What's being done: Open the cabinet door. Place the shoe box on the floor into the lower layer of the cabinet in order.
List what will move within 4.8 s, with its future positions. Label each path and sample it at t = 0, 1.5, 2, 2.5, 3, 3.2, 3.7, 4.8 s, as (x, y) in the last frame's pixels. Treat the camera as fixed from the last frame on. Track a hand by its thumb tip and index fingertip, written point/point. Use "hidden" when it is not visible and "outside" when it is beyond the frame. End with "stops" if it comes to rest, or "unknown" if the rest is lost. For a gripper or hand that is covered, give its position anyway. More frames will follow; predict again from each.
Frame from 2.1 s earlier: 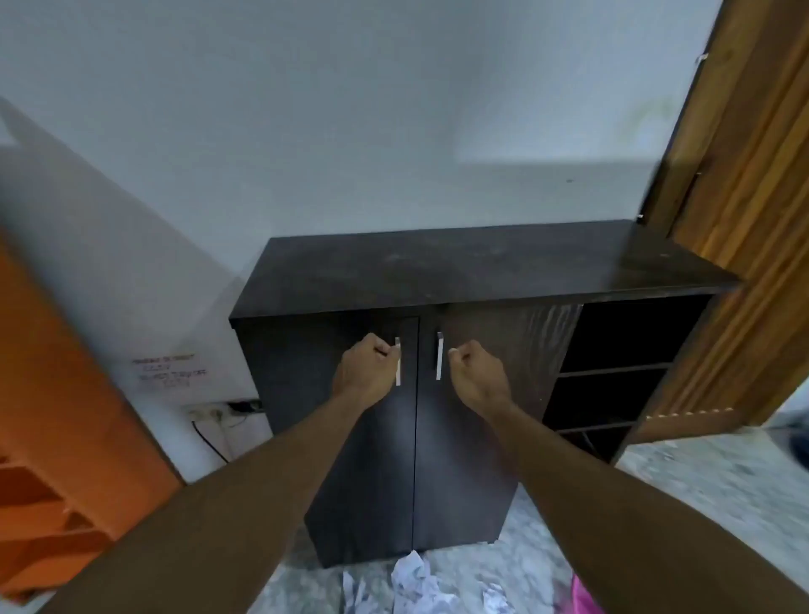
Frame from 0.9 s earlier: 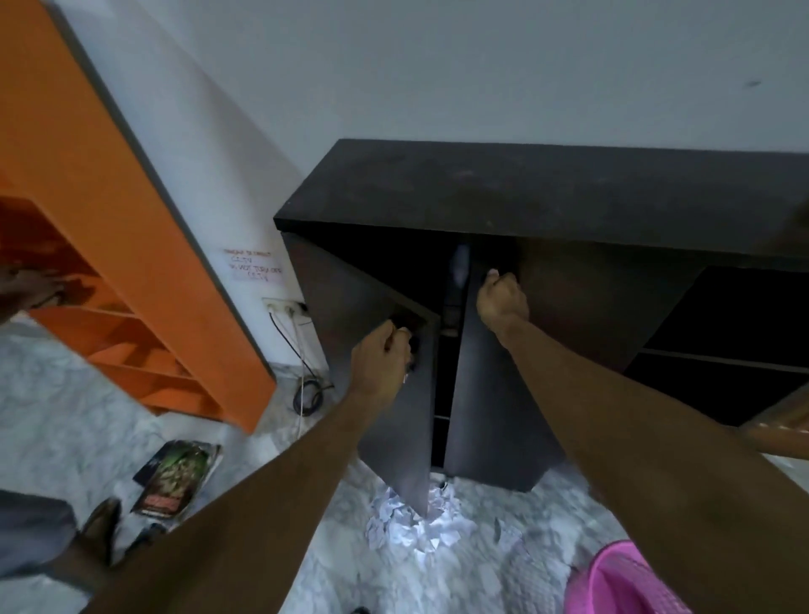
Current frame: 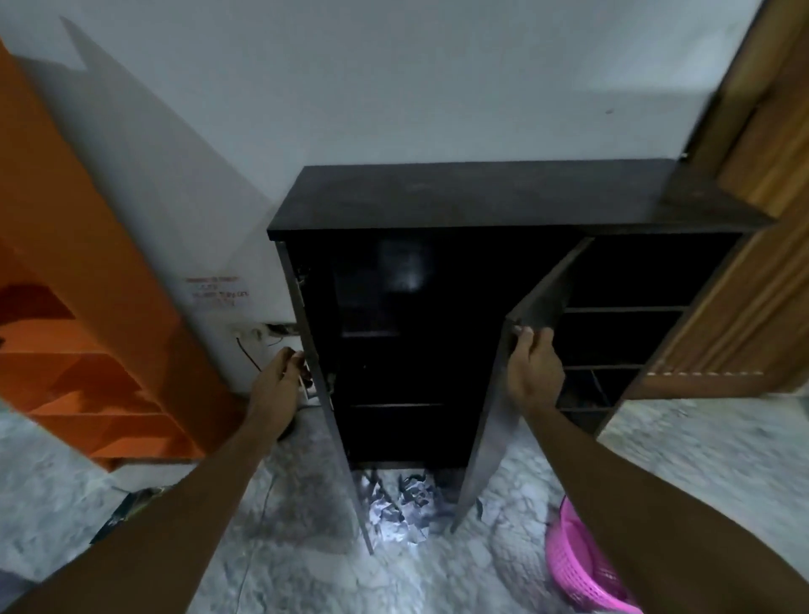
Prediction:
black left cabinet door: (326, 399) (320, 461) stops
black right cabinet door: (518, 373) (573, 374) stops
dark Onitsuka Tiger shoe box: hidden hidden outside outside outside outside outside (411, 476)
left hand: (295, 356)/(307, 363) (368, 427)/(373, 405) (466, 496)/(475, 480) outside outside outside outside (384, 464)/(384, 466)
right hand: (528, 331)/(526, 346) (494, 423)/(503, 401) (565, 522)/(577, 505) outside outside outside outside (453, 480)/(455, 477)

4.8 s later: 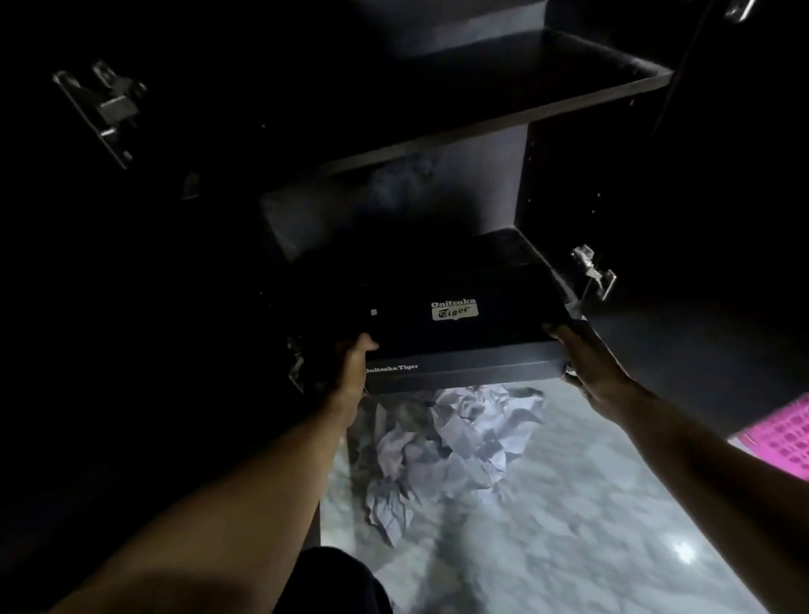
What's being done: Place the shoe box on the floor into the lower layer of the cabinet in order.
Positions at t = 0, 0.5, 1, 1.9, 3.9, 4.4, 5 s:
dark Onitsuka Tiger shoe box: (458, 329) (388, 304) (376, 301) hidden (409, 345) stops
tan cardboard shoe box: hidden hidden hidden hidden (465, 282) (415, 283) (362, 284)
left hand: (378, 340)/(380, 353) (339, 338)/(322, 350) (330, 349)/(309, 361) outside (383, 294)/(379, 292) unknown
right hand: (546, 325)/(545, 323) (450, 304)/(453, 303) (444, 300)/(449, 305) outside (544, 294)/(539, 282) unknown

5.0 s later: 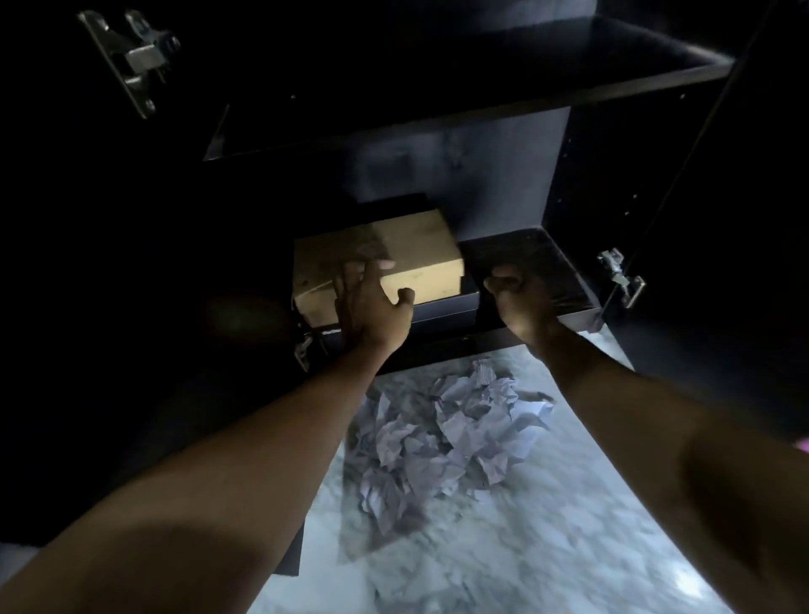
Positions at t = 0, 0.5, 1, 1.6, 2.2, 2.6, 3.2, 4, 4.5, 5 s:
tan cardboard shoe box: (377, 263) (408, 289) stops
black Foamies shoe box: outside outside outside outside (658, 573) (564, 341) (410, 232) (370, 229) (373, 237) (373, 237)
left hand: (403, 293)/(390, 269) (705, 438)/(709, 429) outside outside (674, 497)/(618, 452) (494, 277)/(468, 266) (330, 214)/(309, 224) (425, 243)/(415, 217) (765, 453)/(769, 441) outside
right hand: (489, 283)/(484, 277) (803, 484)/(785, 481) unknown

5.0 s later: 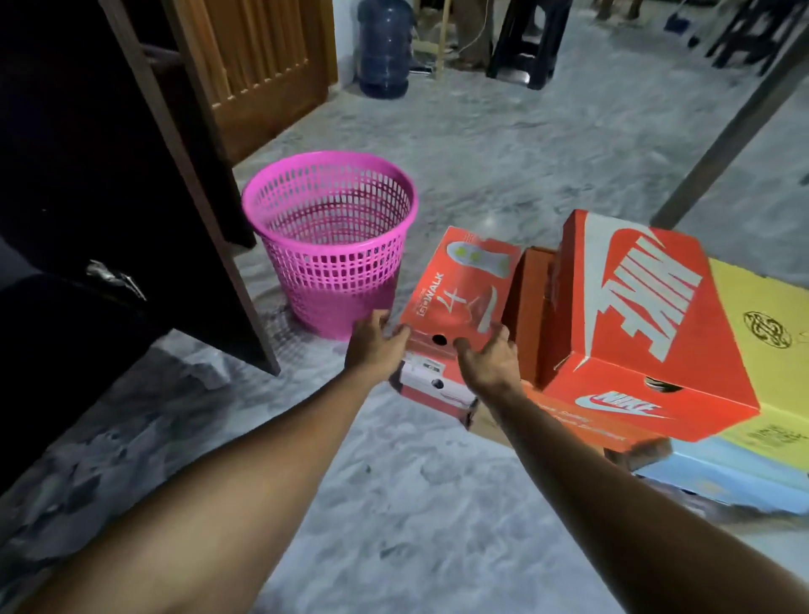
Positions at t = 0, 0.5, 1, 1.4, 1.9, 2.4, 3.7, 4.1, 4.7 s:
red GoWalk 4 shoe box: (458, 294) (434, 333) (424, 370) (389, 422) (182, 403) (124, 344) (22, 334) (29, 348) (29, 348)
white Skechers Arch Fit shoe box: (436, 380) (436, 380) (436, 380) (436, 380) (436, 380) (436, 380) (436, 380) (436, 380) (445, 334)
left hand: (410, 324)/(394, 316) (400, 328)/(395, 334) (381, 386)/(378, 362) (313, 343)/(319, 314) outside outside (29, 401)/outside (179, 387)/(177, 375) (432, 377)/(420, 356)
right hand: (457, 339)/(490, 328) (449, 348)/(479, 373) (469, 333)/(453, 347) (405, 335)/(406, 324) (89, 389)/(162, 325) (96, 359)/(117, 362) (68, 346)/(62, 351) (219, 373)/(213, 380) (444, 358)/(464, 351)

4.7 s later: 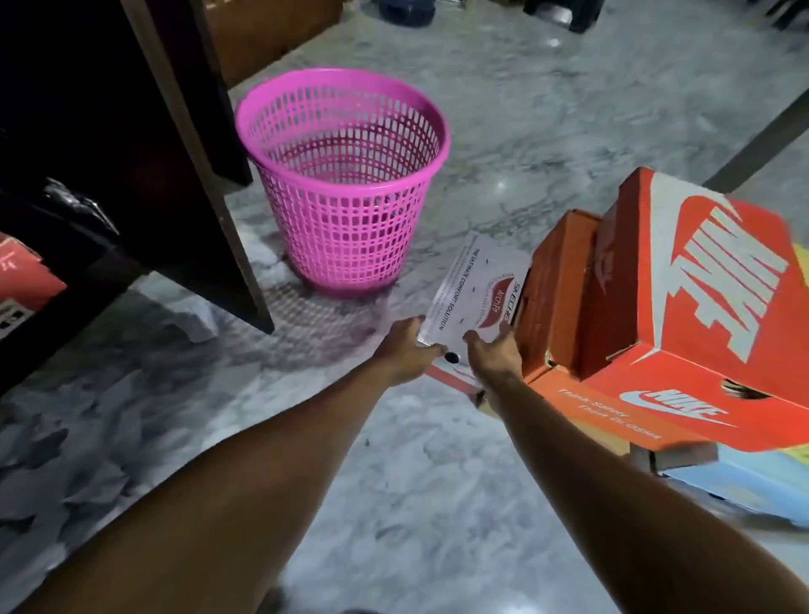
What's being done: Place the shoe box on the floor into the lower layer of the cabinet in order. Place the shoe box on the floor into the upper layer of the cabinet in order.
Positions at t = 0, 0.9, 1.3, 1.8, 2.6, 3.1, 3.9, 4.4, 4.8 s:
white Skechers Arch Fit shoe box: (474, 304) (396, 395) (381, 438) (187, 476) outside outside outside stops
red Nike shoe box: (702, 304) (702, 304) (702, 304) (702, 304) (702, 304) (702, 304) (702, 304) (702, 304) (669, 304)
left hand: (448, 352)/(435, 326) (381, 374)/(373, 388) (366, 371)/(362, 371) (129, 390)/(154, 376) outside outside outside (464, 275)/(465, 255) (703, 321)/(637, 294)
right hand: (465, 331)/(486, 325) (430, 367)/(439, 397) (398, 377)/(424, 381) (196, 377)/(234, 318) outside outside (6, 259)/outside (569, 237)/(555, 240) (777, 357)/outside

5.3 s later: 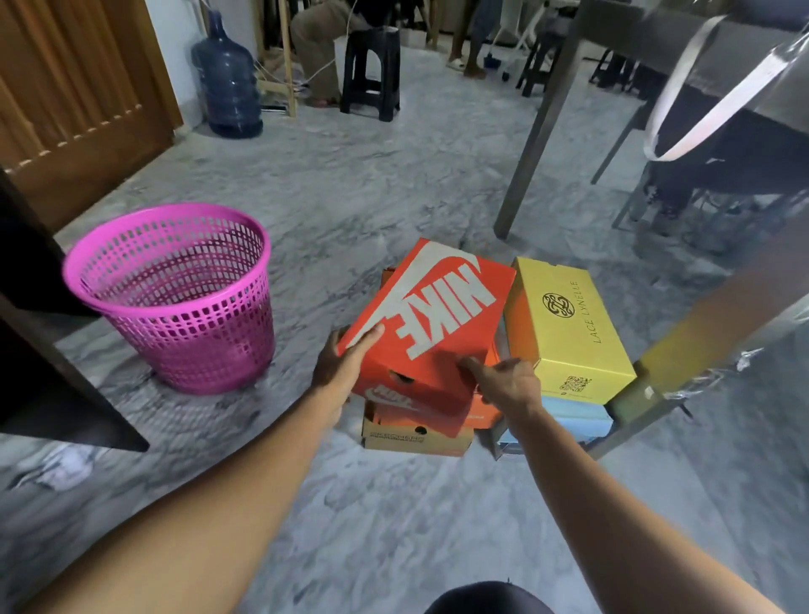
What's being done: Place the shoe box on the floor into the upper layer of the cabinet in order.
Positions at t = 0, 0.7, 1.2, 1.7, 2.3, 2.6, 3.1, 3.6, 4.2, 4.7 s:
red Nike shoe box: (430, 329) (372, 361) (178, 379) outside hidden hidden hidden hidden hidden hidden
orange Dr.OSHA shoe box: (461, 408) (461, 408) (461, 408) (461, 408) (461, 408) (461, 408) (461, 408) (461, 408) (461, 408) (435, 340)
left hand: (381, 324)/(366, 328) (254, 363)/(265, 363) unknown
right hand: (459, 352)/(479, 384) (469, 327)/(469, 363) unknown

